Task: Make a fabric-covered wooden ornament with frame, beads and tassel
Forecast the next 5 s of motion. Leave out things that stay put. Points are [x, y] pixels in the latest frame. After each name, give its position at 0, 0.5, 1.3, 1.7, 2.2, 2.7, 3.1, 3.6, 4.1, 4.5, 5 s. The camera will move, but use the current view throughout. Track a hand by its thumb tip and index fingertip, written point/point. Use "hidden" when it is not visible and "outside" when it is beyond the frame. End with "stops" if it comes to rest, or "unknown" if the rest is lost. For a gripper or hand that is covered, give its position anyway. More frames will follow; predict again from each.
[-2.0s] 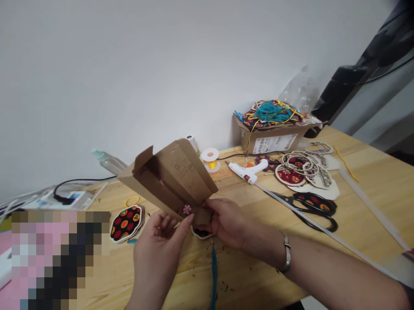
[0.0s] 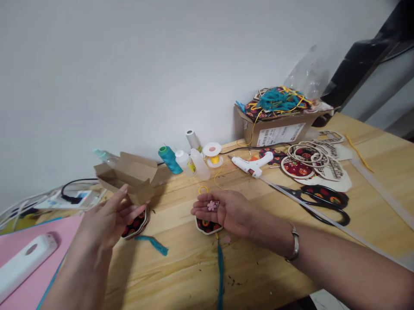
small open brown cardboard box: [131, 178] [141, 177] stops
small pink flower embellishment: [212, 206] [213, 202] [215, 201] [217, 196] [209, 205] [200, 215] [211, 210] [223, 205] [235, 200] stops
bunch of small silver beads: [217, 203] [219, 200] [219, 199] [221, 195] [202, 229] [200, 226] [201, 237] [177, 220] stops
left hand: [133, 188]/[135, 189] [146, 187]/[154, 181] [138, 183]/[149, 180] [180, 195]/[191, 189] unknown
right hand: [207, 192]/[202, 198] [209, 192]/[203, 194] [210, 191]/[204, 194] [223, 175]/[207, 185] [199, 239]/[181, 210] [205, 204]/[199, 207] [194, 225]/[196, 227] [234, 187]/[239, 192] [233, 195]/[233, 202] [258, 168]/[248, 163] [254, 166]/[247, 168]

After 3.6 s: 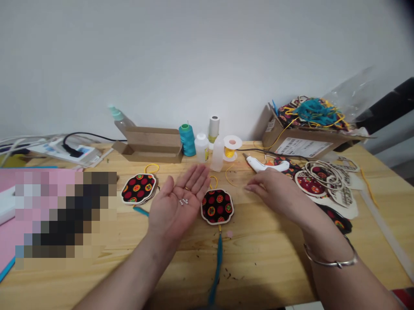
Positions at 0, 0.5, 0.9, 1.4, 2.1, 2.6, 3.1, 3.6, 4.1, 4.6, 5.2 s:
small pink flower embellishment: [231, 199] [243, 198] stops
white hot glue gun: [264, 166] [264, 166] [264, 166] [260, 171] [299, 133] [302, 148] [249, 183] [246, 189] [245, 193] stops
right hand: [249, 184]/[252, 191] [248, 191]/[245, 199] [274, 172]/[263, 165] [270, 169]/[261, 170] [299, 146]/[290, 141] [300, 163]/[287, 158] [240, 196]/[245, 194] [236, 200]/[246, 201] [236, 204]/[254, 204] stops

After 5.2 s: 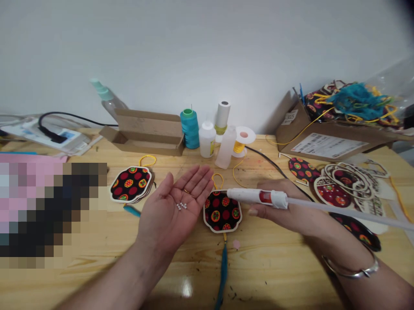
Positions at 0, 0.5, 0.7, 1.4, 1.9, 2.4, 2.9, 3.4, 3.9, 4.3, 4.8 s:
bunch of small silver beads: [182, 206] [182, 206] [182, 206] [182, 207] [182, 206] [182, 207] [182, 207] [182, 206] [188, 210] [192, 218] [175, 205]
white hot glue gun: [257, 197] [258, 197] [257, 196] [257, 196] [257, 196] [257, 196] [257, 195] [259, 196] [277, 191] [291, 183] [283, 184]
left hand: [173, 174]/[194, 165] [173, 174]/[195, 165] [173, 174]/[195, 165] [174, 175]/[195, 166] [174, 175]/[196, 165] [175, 174]/[195, 165] [175, 175]/[196, 165] [174, 174]/[195, 164] [180, 173]/[208, 169] [193, 182]/[223, 187] [164, 174]/[185, 175]
right hand: [246, 209]/[266, 212] [246, 208]/[266, 212] [246, 206]/[266, 211] [247, 208]/[266, 212] [247, 208]/[266, 212] [247, 208]/[264, 213] [247, 208]/[263, 211] [247, 208]/[265, 212] [260, 210]/[259, 205] [259, 196]/[266, 194] [252, 195]/[262, 194]

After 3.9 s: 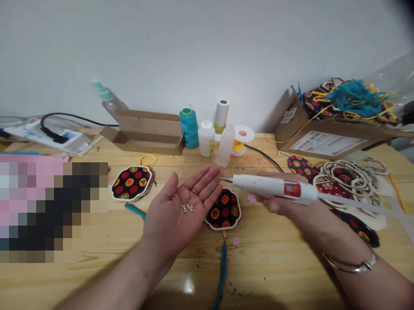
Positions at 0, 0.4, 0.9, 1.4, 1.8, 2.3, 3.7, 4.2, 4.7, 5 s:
bunch of small silver beads: [188, 208] [192, 215] [175, 203] [184, 205] hidden hidden hidden hidden hidden hidden
white hot glue gun: [274, 188] [289, 180] [281, 181] [276, 181] [276, 181] [274, 181] [276, 171] stops
left hand: [179, 171]/[208, 167] [193, 180]/[222, 185] [164, 172]/[184, 173] [199, 194]/[201, 173] [201, 190]/[202, 173] [191, 178]/[205, 190] [226, 175]/[232, 179] [224, 199]/[224, 173] [221, 202]/[233, 175] [221, 207]/[228, 170]
right hand: [258, 206]/[257, 202] [257, 193]/[264, 191] [251, 192]/[261, 191] [250, 195]/[258, 193] [250, 194]/[259, 193] [249, 193]/[256, 190] [256, 181]/[265, 190] [255, 183]/[266, 192] [254, 180]/[262, 191] [254, 180]/[262, 189]

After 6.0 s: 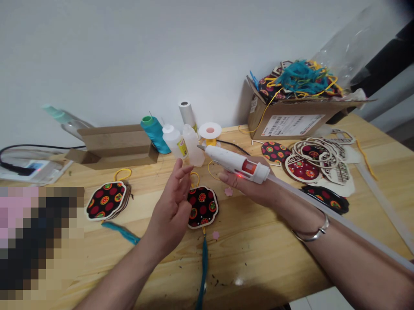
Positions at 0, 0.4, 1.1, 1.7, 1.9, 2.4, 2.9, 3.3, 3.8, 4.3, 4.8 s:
left hand: [194, 202]/[195, 169] [193, 200]/[196, 167] [186, 195]/[189, 197] [191, 197]/[194, 201] [191, 192]/[193, 194] [192, 187]/[196, 189] [196, 190]/[193, 183] [195, 189]/[191, 180] [182, 187]/[188, 177] [186, 200]/[199, 197] [185, 201]/[199, 196]

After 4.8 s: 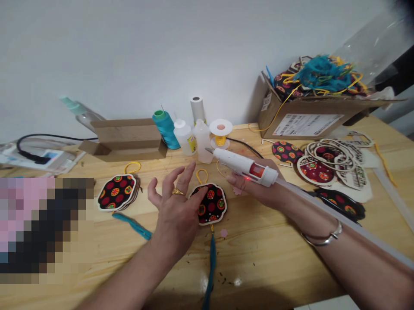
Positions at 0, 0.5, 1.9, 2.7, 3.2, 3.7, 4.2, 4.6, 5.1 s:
left hand: [194, 197]/[208, 192] [192, 195]/[207, 191] [189, 196]/[205, 189] [192, 197]/[207, 191] [191, 198]/[208, 190] [191, 198]/[207, 190] [191, 195]/[205, 191] [201, 192]/[207, 192] [202, 194]/[211, 197]

